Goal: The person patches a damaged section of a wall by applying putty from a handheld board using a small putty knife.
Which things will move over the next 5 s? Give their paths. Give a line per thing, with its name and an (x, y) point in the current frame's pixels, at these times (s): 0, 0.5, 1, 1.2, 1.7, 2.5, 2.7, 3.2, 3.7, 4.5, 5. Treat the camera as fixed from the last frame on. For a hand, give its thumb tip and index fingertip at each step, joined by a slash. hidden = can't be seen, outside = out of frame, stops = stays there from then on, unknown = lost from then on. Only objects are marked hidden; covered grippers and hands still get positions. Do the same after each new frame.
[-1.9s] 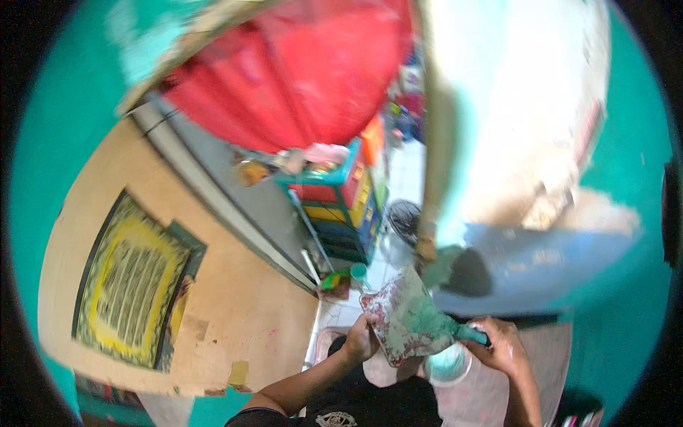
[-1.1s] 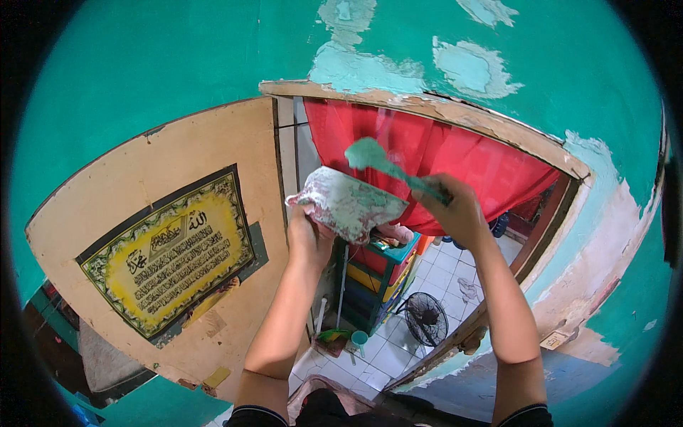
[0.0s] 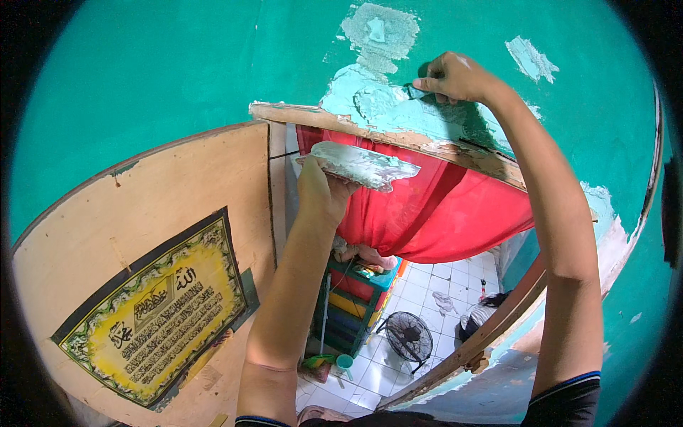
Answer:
small putty knife: (399, 95) (402, 87) (412, 82) (420, 74) (407, 68) (403, 71) (391, 81) (407, 84) (447, 77) (435, 70) (439, 72)
left hand: (322, 155)/(337, 143) (322, 149)/(338, 137) (324, 149)/(341, 137) (326, 145)/(343, 132) (332, 144)/(349, 129) (332, 145)/(350, 131) (334, 146)/(352, 133) (332, 146)/(350, 136) (337, 151)/(354, 138) (334, 159)/(350, 147) (338, 163)/(351, 151)
right hand: (412, 85)/(435, 91) (415, 79)/(440, 70) (426, 67)/(453, 58) (437, 60)/(464, 52) (425, 55)/(448, 46) (419, 54)/(443, 44) (401, 66)/(427, 54) (425, 71)/(451, 63) (466, 66)/(491, 63) (451, 57)/(477, 55) (456, 62)/(483, 63)

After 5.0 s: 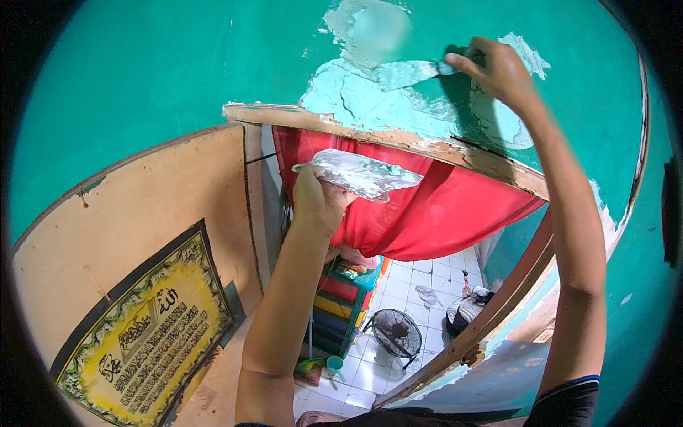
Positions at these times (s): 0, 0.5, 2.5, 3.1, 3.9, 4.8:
small putty knife: (429, 69) (441, 95) (389, 144) (434, 162) (413, 146) (403, 142)
flat putty-stained board: (360, 174) (361, 173) (329, 238) (344, 247) (345, 254) (349, 257)
left hand: (324, 165)/(337, 152) (322, 165)/(339, 153) (293, 233)/(308, 219) (313, 243)/(325, 229) (314, 251)/(328, 237) (320, 252)/(334, 240)
right hand: (448, 60)/(474, 60) (463, 88)/(488, 88) (410, 176)/(417, 171) (451, 201)/(455, 197) (434, 182)/(441, 176) (425, 176)/(432, 174)

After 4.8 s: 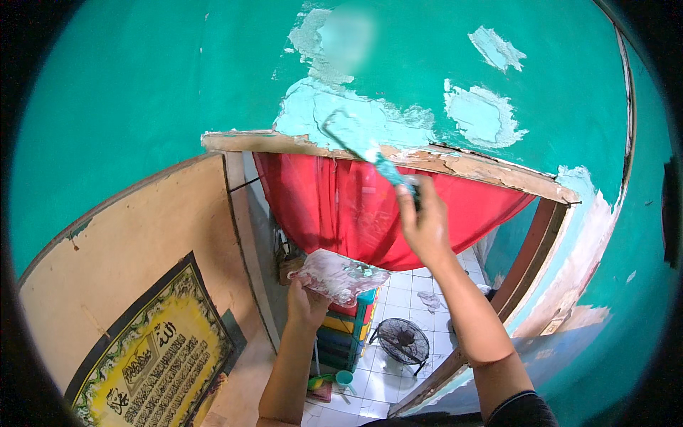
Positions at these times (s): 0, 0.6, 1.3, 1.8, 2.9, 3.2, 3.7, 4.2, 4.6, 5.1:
small putty knife: (376, 157) (434, 165) (373, 122) (415, 130) (396, 136) (438, 141) (365, 122) (446, 140) (417, 133) (435, 134)
flat putty-stained board: (337, 276) (333, 286) (331, 293) (332, 292) (321, 293) (328, 289) (331, 284) (329, 288) (330, 294) (319, 297)
left hand: (308, 274)/(321, 261) (302, 286)/(313, 269) (300, 296)/(310, 281) (303, 294)/(313, 279) (288, 294)/(300, 280) (298, 291)/(308, 274) (300, 288)/(306, 271) (295, 289)/(304, 273) (298, 296)/(306, 279) (288, 301)/(296, 284)
right hand: (402, 190)/(410, 187) (456, 199)/(461, 193) (409, 125)/(420, 116) (453, 139)/(462, 131) (433, 146)/(444, 140) (474, 155)/(481, 150) (401, 130)/(413, 124) (482, 152)/(490, 149) (458, 142)/(464, 138) (473, 141)/(479, 138)

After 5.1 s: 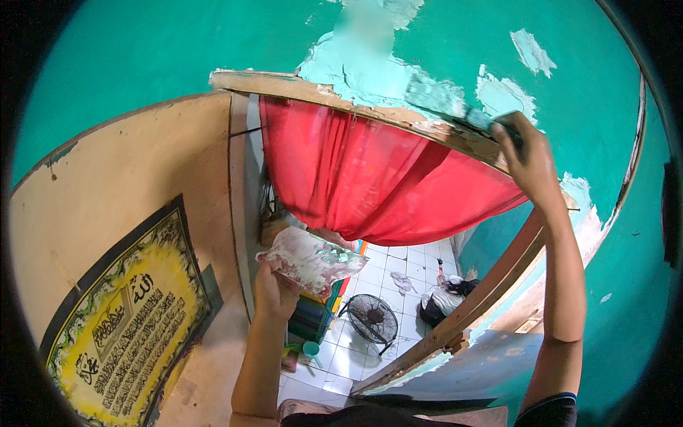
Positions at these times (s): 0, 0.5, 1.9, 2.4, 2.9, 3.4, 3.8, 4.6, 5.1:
small putty knife: (462, 111) (399, 106) (462, 119) (502, 140) (429, 95) (440, 98) (518, 164) outside outside
flat putty-stained board: (312, 259) (312, 264) (312, 261) (320, 259) (320, 263) (314, 268) (336, 275) (378, 355) (403, 408)
left hand: (278, 260)/(289, 243) (280, 263)/(288, 248) (279, 261)/(289, 245) (288, 258)/(299, 241) (290, 263)/(301, 247) (282, 264)/(295, 252) (304, 269)/(317, 258) (373, 349)/(371, 339) (401, 395)/(399, 396)
right hand: (498, 126)/(503, 126) (438, 120)/(449, 118) (494, 137)/(498, 138) (532, 161)/(534, 158) (464, 115)/(469, 114) (472, 116)/(476, 118) (541, 193)/(539, 193) outside outside

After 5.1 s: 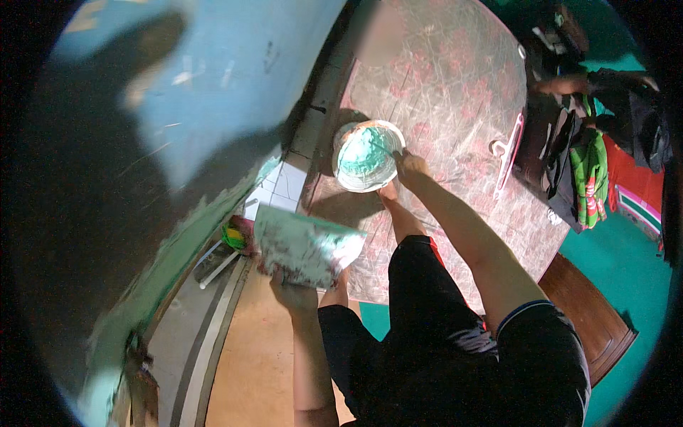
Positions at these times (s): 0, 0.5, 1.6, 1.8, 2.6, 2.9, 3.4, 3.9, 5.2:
small putty knife: (386, 151) (376, 137) (367, 150) (373, 154) (377, 160) (394, 172) (407, 189) (367, 344) hidden
flat putty-stained board: (305, 248) (343, 173) (334, 174) (332, 174) (327, 186) (315, 202) (342, 199) (292, 354) hidden
left hand: (275, 271)/(278, 249) (316, 178)/(323, 165) (310, 179)/(317, 168) (307, 180)/(315, 168) (303, 190)/(307, 179) (292, 213)/(291, 200) (315, 221)/(317, 199) (276, 376)/(264, 348) unknown
right hand: (398, 161)/(396, 152) (388, 147)/(376, 134) (378, 175)/(373, 159) (383, 171)/(379, 155) (388, 170)/(387, 166) (410, 180)/(406, 178) (436, 199)/(425, 190) (433, 338)/(428, 329) unknown

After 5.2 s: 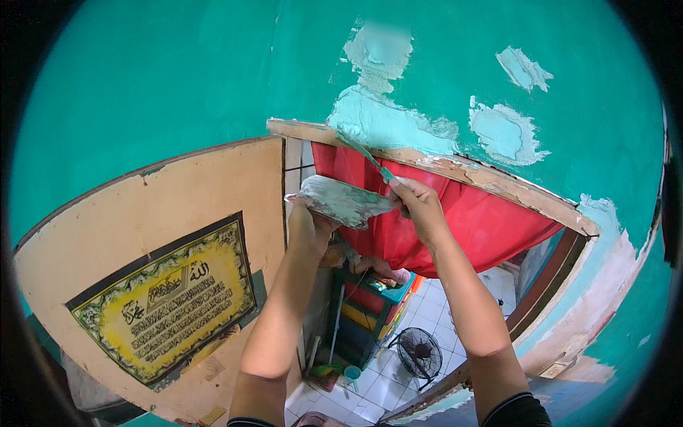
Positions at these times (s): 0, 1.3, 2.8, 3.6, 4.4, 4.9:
small putty knife: (376, 163) (371, 149) (400, 160) (377, 119) (408, 90) (423, 83)
flat putty-stained board: (341, 201) (336, 179) (351, 174) (350, 181) stops
left hand: (308, 195)/(323, 184) (311, 173)/(325, 163) (322, 168)/(336, 160) (322, 174)/(335, 164) stops
right hand: (395, 180)/(390, 190) (389, 163)/(377, 183) (422, 175)/(419, 198) (392, 114)/(408, 127) (426, 74)/(446, 92) (435, 66)/(458, 81)

